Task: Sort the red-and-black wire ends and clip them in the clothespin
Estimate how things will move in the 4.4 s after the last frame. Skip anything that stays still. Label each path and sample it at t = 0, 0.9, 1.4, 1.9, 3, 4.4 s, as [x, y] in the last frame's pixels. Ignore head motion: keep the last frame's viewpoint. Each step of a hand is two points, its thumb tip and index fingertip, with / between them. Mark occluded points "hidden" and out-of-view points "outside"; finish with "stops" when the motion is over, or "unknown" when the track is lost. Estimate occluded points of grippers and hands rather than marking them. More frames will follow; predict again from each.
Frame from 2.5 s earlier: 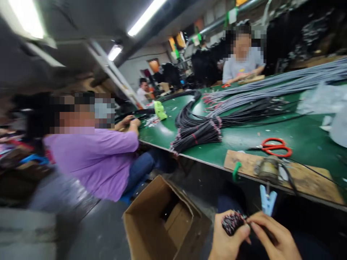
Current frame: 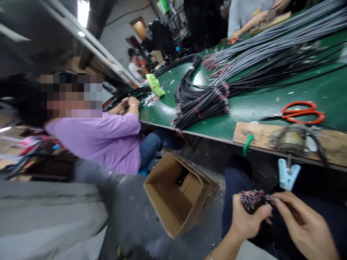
bundle of black cables with red and white wire ends: [253, 201] [246, 199] [246, 200] [248, 200] [246, 191] [252, 196]
left hand: [274, 207]/[266, 215] [262, 202]/[259, 207] [266, 203]/[258, 197] [266, 203]/[262, 210] [273, 196]/[269, 196] [272, 205]/[262, 204]
right hand: [272, 203]/[268, 201] [278, 210]/[272, 202] [274, 216]/[267, 200] [274, 201]/[269, 205] [293, 166]/[270, 173] [279, 202]/[276, 207]

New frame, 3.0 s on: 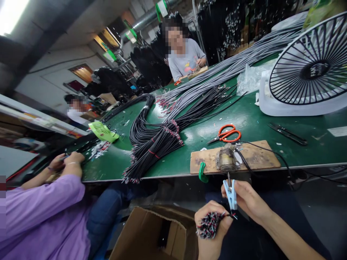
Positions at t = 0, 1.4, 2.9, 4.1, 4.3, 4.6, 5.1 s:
bundle of black cables with red and white wire ends: [209, 225] [217, 226] [216, 229] [210, 220] [210, 220] [211, 215] [212, 223]
left hand: [231, 217]/[228, 218] [234, 227]/[231, 228] [235, 224]/[232, 226] [230, 212]/[229, 216] [230, 213]/[229, 217] [231, 211]/[228, 213] [233, 219]/[231, 224]
right hand: [232, 182]/[223, 193] [237, 220]/[236, 227] [238, 222]/[234, 222] [232, 183]/[227, 197] [231, 183]/[229, 198] [232, 183]/[228, 198] [237, 192]/[233, 199]

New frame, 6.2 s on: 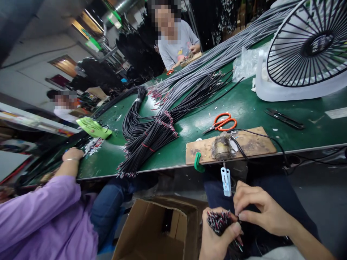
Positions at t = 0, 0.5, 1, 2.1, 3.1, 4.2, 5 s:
bundle of black cables with red and white wire ends: [219, 222] [216, 217] [209, 206] [221, 218] [213, 217] [210, 206] [220, 217]
left hand: [237, 226]/[228, 220] [236, 215]/[234, 217] [227, 199]/[226, 205] [236, 215]/[226, 213] [235, 214]/[233, 216] [228, 201]/[227, 205] [238, 215]/[233, 216]
right hand: [239, 216]/[235, 215] [232, 200]/[234, 206] [223, 171]/[222, 184] [230, 208]/[230, 213] [232, 188]/[231, 197] [233, 168]/[225, 181] [234, 201]/[242, 213]

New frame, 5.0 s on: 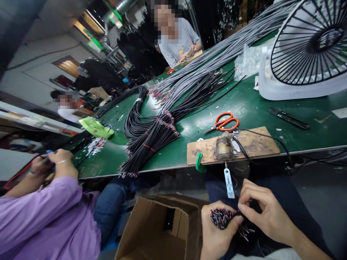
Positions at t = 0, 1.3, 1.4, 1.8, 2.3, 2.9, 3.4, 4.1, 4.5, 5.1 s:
bundle of black cables with red and white wire ends: [222, 218] [218, 215] [218, 214] [218, 209] [216, 209] [213, 214] [211, 205] [218, 213] [216, 215] [216, 216]
left hand: [240, 215]/[235, 217] [233, 218]/[225, 213] [233, 218]/[225, 214] [233, 212]/[226, 211] [229, 209]/[225, 210] [232, 214]/[228, 211] [230, 202]/[226, 207] [237, 219]/[232, 214] [229, 216]/[224, 216] [233, 215]/[228, 216]
right hand: [236, 202]/[244, 214] [238, 207]/[233, 211] [238, 207]/[233, 211] [237, 204]/[235, 210] [236, 202]/[235, 209] [231, 181]/[231, 189] [229, 171]/[219, 183] [229, 201]/[232, 211] [233, 207]/[231, 211] [237, 205]/[234, 211]

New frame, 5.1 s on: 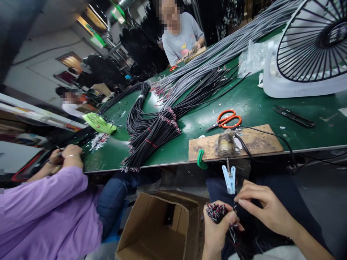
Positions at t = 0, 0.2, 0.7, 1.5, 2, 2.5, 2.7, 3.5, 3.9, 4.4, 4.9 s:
bundle of black cables with red and white wire ends: [217, 212] [217, 213] [215, 211] [217, 209] [209, 208] [211, 204] [213, 208] [220, 213] [219, 212] [217, 210] [209, 208]
left hand: [233, 212]/[228, 212] [234, 211]/[228, 212] [232, 209]/[229, 212] [239, 214]/[236, 212] [230, 200]/[228, 204] [232, 199]/[231, 201] [234, 204]/[233, 207] [237, 211]/[229, 211] [236, 210]/[230, 211] [233, 209]/[228, 210] [233, 203]/[230, 205]
right hand: [238, 201]/[235, 208] [238, 204]/[234, 207] [235, 203]/[234, 206] [238, 198]/[238, 206] [230, 168]/[223, 182] [235, 165]/[224, 180] [236, 171]/[230, 182] [240, 197]/[240, 206] [237, 202]/[238, 209] [237, 206]/[235, 207] [233, 169]/[220, 175]

